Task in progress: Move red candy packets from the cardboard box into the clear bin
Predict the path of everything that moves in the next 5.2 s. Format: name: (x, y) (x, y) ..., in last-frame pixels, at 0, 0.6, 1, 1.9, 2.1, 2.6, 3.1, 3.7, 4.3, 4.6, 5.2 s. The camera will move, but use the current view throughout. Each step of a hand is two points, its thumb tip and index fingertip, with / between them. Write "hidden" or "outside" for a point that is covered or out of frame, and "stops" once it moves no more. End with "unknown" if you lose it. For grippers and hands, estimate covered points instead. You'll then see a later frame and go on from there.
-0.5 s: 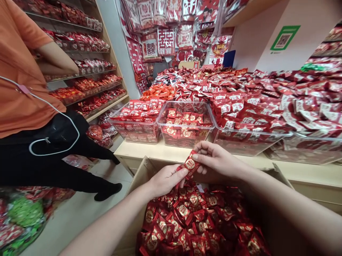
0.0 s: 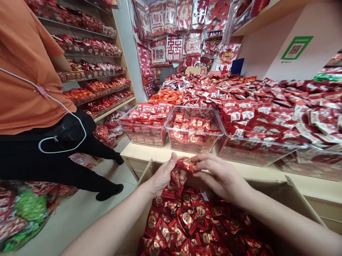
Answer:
red candy packet with gold emblem: (186, 164) (188, 166) (191, 165) (195, 164) (195, 163) (194, 161) (199, 144) (175, 125) (172, 124) hidden hidden
small bunch of red candy packets: (174, 181) (178, 186) (177, 186) (182, 187) (181, 186) (179, 188) (180, 185) (180, 181) (180, 178) (180, 177) (170, 184)
left hand: (178, 155)/(185, 175) (186, 163)/(189, 170) (187, 163)/(185, 178) (191, 171)/(190, 181) (190, 169)/(188, 181) (188, 167)/(187, 178) (187, 168)/(190, 176) (188, 175)/(190, 181) (190, 178)/(190, 183) (190, 176)/(190, 183) (177, 156)/(184, 161)
right hand: (200, 173)/(194, 173) (193, 169)/(194, 167) (196, 161)/(194, 162) (195, 164)/(196, 163) (196, 162)/(198, 160) (195, 164)/(195, 161) (200, 148)/(205, 143) (179, 130)/(175, 131) (171, 135)/(173, 134) (193, 125)/(194, 126) (186, 168)/(186, 171)

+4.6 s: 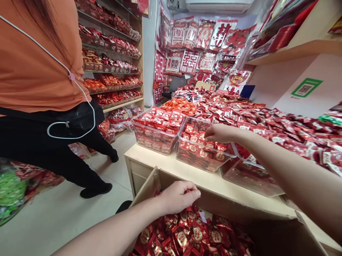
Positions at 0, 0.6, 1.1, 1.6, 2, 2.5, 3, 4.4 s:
small bunch of red candy packets: (188, 191) (180, 197) (178, 197) (180, 193) (180, 195) (188, 145) hidden hidden
red candy packet with gold emblem: hidden (193, 179) (195, 174) (192, 178) (190, 179) (205, 132) hidden hidden
left hand: (201, 192)/(198, 200) (191, 168)/(195, 175) (192, 169)/(192, 170) (193, 178)/(188, 153) (195, 173)/(190, 160) (207, 130)/(205, 125) (221, 141)/(226, 141) (224, 144)/(231, 141)
right hand: (206, 139)/(206, 139) (198, 184)/(197, 186) (201, 180)/(201, 177) (203, 178)/(202, 175) (200, 184)/(200, 185) (227, 142)/(221, 142) unknown

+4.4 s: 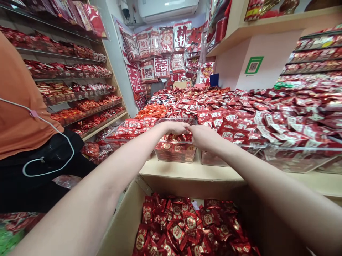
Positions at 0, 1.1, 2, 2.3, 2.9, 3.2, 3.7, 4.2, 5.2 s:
left hand: (188, 137)/(193, 133) (172, 112)/(172, 112) (173, 126)/(172, 124) (174, 128)/(173, 126) (175, 133)/(174, 132) (172, 130)/(172, 128) (175, 136)/(173, 136) (171, 128)/(175, 124) (195, 239)/(197, 212)
right hand: (194, 136)/(189, 132) (191, 142)/(190, 143) (192, 142)/(190, 142) (193, 143)/(190, 143) (193, 143)/(191, 144) (192, 143)/(190, 142) (192, 143)/(189, 141) (192, 142)/(189, 139) (195, 142)/(193, 141)

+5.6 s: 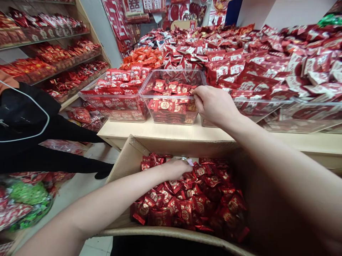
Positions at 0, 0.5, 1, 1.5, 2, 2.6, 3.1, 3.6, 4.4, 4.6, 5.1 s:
handful of red candy packets: hidden (194, 159) (165, 133) (157, 120) (157, 120) (161, 128) (161, 129) (161, 130) (162, 130) (161, 132) (155, 121)
left hand: (183, 177)/(189, 176) (199, 159)/(196, 150) (168, 123)/(167, 114) (158, 115)/(157, 109) (158, 115)/(157, 109) (164, 120)/(161, 114) (166, 123)/(162, 114) (166, 122)/(163, 114) (167, 124)/(164, 114) (170, 127)/(167, 117) (157, 116)/(151, 110)
right hand: (197, 97)/(193, 96) (194, 97)/(193, 91) (192, 100)/(191, 83) (190, 105)/(191, 81) (192, 106)/(190, 87) (193, 105)/(190, 84) (195, 104)/(191, 89) (194, 105)/(192, 88) (182, 104)/(180, 92) (169, 121)/(169, 120) (181, 106)/(184, 112)

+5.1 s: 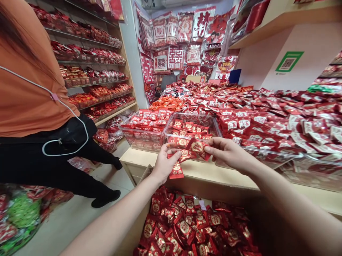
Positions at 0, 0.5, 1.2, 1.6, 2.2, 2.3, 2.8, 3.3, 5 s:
handful of red candy packets: (179, 156) (180, 155) (183, 176) hidden hidden hidden hidden hidden hidden
red candy packet with gold emblem: (198, 148) (196, 217) hidden hidden hidden hidden hidden hidden hidden
red candy packet with gold emblem: hidden hidden (198, 151) (201, 148) (191, 154) (191, 156) (187, 155) (191, 158) hidden
left hand: (182, 153)/(176, 146) (179, 152)/(176, 146) (191, 163)/(186, 156) (214, 233)/(220, 226) (188, 156)/(192, 156) (189, 158)/(193, 157) (187, 156)/(190, 155) (188, 157)/(188, 154) (188, 170)/(191, 170)
right hand: (204, 149)/(206, 153) (204, 205)/(202, 206) (202, 150)/(208, 149) (206, 145)/(210, 146) (203, 157)/(197, 155) (201, 153)/(196, 147) (196, 155)/(198, 156) (196, 156)/(196, 159) (199, 127)/(197, 128)

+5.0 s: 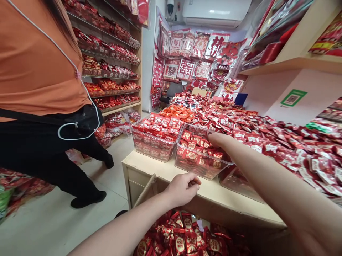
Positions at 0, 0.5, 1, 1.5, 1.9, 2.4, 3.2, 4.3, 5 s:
red candy packet with gold emblem: hidden hidden hidden (199, 214) (213, 194) (210, 197) (209, 197) (216, 194) (210, 207)
left hand: (199, 187)/(202, 187) outside/(199, 241) (184, 255)/(188, 239) (201, 230)/(201, 222) (211, 184)/(207, 182) (215, 192)/(208, 181) (215, 192)/(208, 179) (200, 183)/(199, 195) (176, 250)/(189, 230)
right hand: (209, 141)/(208, 142) outside outside/(194, 238) (200, 237)/(199, 239) (220, 193)/(216, 206) (217, 193)/(213, 194) (215, 196)/(217, 194) (228, 205)/(223, 205) (221, 215)/(218, 215)

